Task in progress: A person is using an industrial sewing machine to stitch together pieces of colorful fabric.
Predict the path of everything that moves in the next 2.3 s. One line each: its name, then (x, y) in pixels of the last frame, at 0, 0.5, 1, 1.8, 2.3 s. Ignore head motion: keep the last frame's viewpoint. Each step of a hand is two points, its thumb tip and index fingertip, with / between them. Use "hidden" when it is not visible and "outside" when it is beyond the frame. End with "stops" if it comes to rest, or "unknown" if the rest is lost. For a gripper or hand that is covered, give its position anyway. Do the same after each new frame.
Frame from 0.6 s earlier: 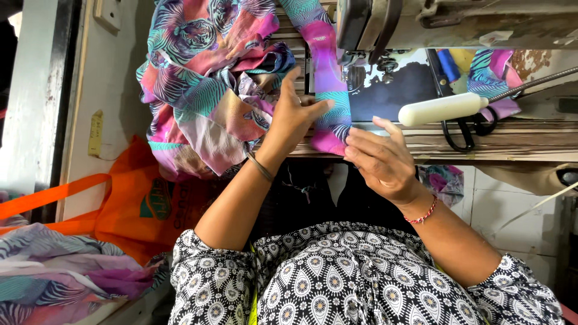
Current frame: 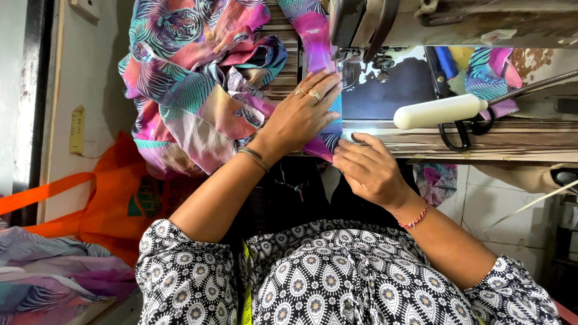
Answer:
pink, purple and teal patterned fabric strip: (320, 69) (322, 82) (319, 81) (318, 71) (318, 68)
left hand: (342, 113)/(346, 85) (334, 140)/(341, 125) (332, 153)/(342, 132) (329, 140)/(336, 122) (328, 135)/(336, 118)
right hand: (335, 158)/(329, 156) (335, 160)/(327, 159) (354, 114)/(344, 108) (359, 87)/(339, 83) (357, 90)/(336, 89)

